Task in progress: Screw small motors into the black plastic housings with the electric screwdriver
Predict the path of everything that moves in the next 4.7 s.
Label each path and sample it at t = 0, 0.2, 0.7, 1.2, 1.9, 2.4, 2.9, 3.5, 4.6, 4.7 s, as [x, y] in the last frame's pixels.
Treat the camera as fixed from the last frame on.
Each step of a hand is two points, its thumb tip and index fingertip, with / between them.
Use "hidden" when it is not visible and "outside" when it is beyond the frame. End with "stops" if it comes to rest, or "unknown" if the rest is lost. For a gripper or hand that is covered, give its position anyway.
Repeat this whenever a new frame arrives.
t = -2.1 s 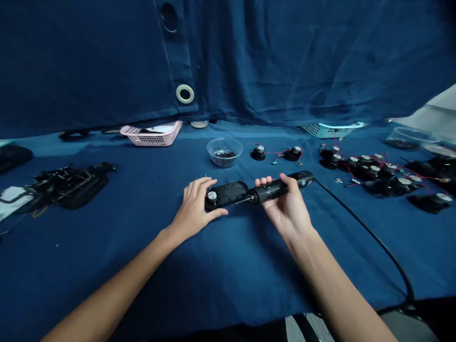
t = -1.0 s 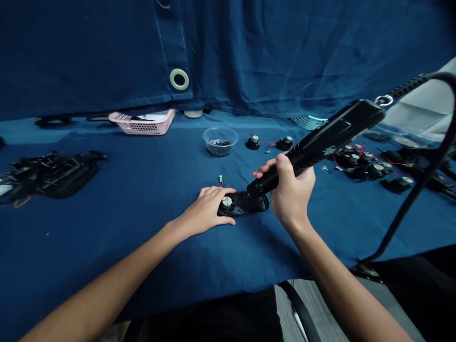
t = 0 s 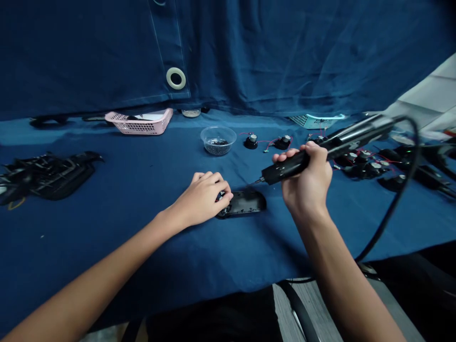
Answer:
black electric screwdriver: [321, 153] [314, 164] [306, 172] [301, 171] [292, 175] [290, 176] [287, 177] [284, 180] [288, 178] [294, 173]
black plastic housing with motor: [241, 202] [241, 203] [244, 206] [245, 205] [253, 204] [253, 204] [253, 204] [253, 204] [250, 203] [244, 203]
left hand: [231, 194]/[227, 197] [235, 199]/[227, 201] [229, 199]/[226, 201] [232, 196]/[227, 198] [244, 195]/[247, 196] [244, 196]/[247, 198] [244, 198]/[247, 198] [245, 200]/[250, 196] [245, 204]/[243, 192] [241, 212]/[239, 188]
right hand: [308, 143]/[304, 150] [314, 152]/[315, 156] [304, 160]/[305, 163] [301, 160]/[301, 164] [290, 163]/[290, 167] [288, 166]/[289, 170] [286, 166]/[287, 170] [283, 168]/[283, 172] [287, 166]/[288, 169] [293, 161]/[293, 166]

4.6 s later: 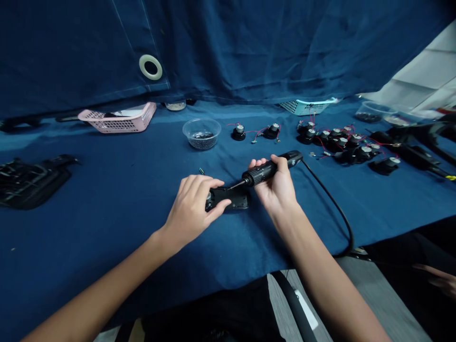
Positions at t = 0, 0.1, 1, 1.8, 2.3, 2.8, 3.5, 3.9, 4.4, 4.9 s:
black electric screwdriver: [271, 168] [277, 162] [291, 101] [248, 141] [224, 132] [194, 137] [193, 141] [188, 163] [193, 167] [197, 167]
black plastic housing with motor: [227, 199] [223, 198] [217, 204] [216, 205] stops
left hand: [225, 199]/[221, 187] [222, 208]/[219, 183] [214, 220]/[211, 195] stops
right hand: [270, 155]/[270, 159] [275, 150]/[275, 155] [261, 107]/[263, 121] [228, 146]/[233, 153] [194, 162]/[204, 158] [175, 168]/[188, 150] [173, 169]/[187, 155] [163, 170]/[186, 160] [169, 165]/[184, 162] [169, 164]/[181, 156]

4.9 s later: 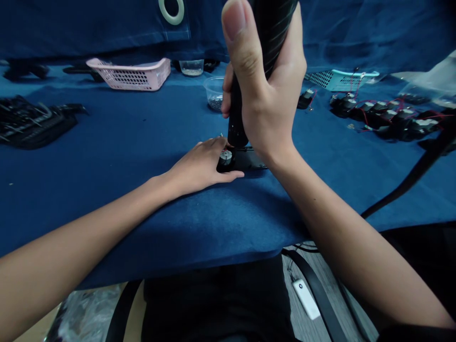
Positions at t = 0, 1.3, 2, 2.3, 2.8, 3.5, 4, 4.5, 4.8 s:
black electric screwdriver: [264, 40] outside [252, 23] [256, 19] [254, 17] [269, 19] outside outside outside
right hand: [227, 16]/[240, 20] outside/[242, 19] [223, 52]/outside [234, 49]/outside [232, 66]/outside [249, 45]/[264, 12] [220, 29]/[246, 42] [209, 18]/[233, 47] [211, 18]/[230, 44]

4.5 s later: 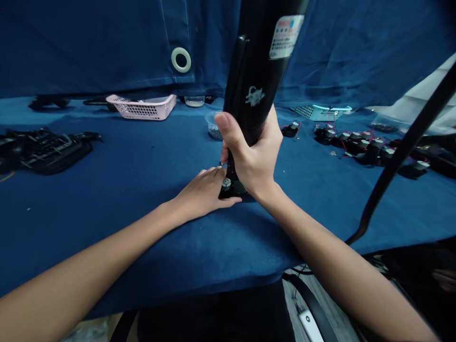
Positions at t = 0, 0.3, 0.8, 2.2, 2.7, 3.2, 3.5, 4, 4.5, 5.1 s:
black electric screwdriver: [252, 93] [253, 93] [256, 95] hidden [255, 111] stops
right hand: [218, 115]/[232, 116] [219, 116]/[229, 114] [222, 115]/[223, 105] unknown

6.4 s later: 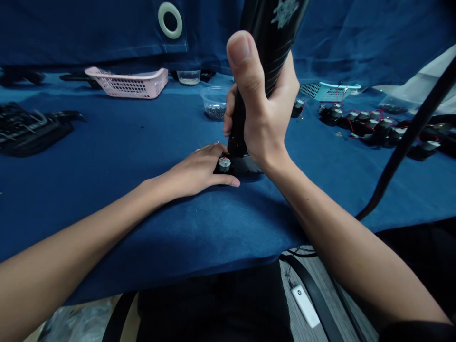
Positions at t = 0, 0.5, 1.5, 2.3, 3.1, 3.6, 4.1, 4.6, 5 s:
black electric screwdriver: [267, 53] [265, 54] [266, 54] [264, 54] [262, 56] [262, 56] [265, 55] [261, 53] [277, 37]
left hand: [241, 182]/[232, 157] [241, 181]/[231, 158] [241, 182]/[229, 161] [236, 181]/[229, 167] [238, 181]/[229, 169] [237, 179]/[227, 168] [235, 180]/[228, 166] stops
right hand: [227, 27]/[240, 63] [229, 28]/[242, 62] [227, 38]/[244, 63] [228, 32]/[243, 68] [230, 33]/[247, 71] [229, 31]/[250, 74] [248, 7]/[246, 73] [221, 43]/[244, 73] [228, 112]/[235, 122]

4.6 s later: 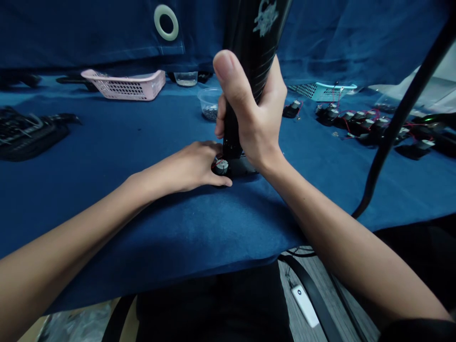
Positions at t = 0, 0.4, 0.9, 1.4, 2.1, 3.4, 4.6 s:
black electric screwdriver: [252, 57] [267, 39] [274, 33] [273, 20] [312, 117] [295, 132] [295, 132]
black plastic housing with motor: [238, 166] [244, 164] [244, 166] [245, 165] [243, 168] [242, 129] [198, 97]
left hand: [232, 181]/[225, 164] [233, 181]/[223, 165] [234, 181]/[229, 163] [234, 182]/[231, 161] [224, 186]/[236, 156] [242, 154]/[233, 83] [185, 108]/[182, 86]
right hand: [212, 48]/[236, 77] [222, 115]/[230, 125] [224, 148]/[223, 151] [225, 142]/[226, 142] [274, 124]/[270, 128] [252, 153]/[251, 119] [229, 127]/[230, 92]

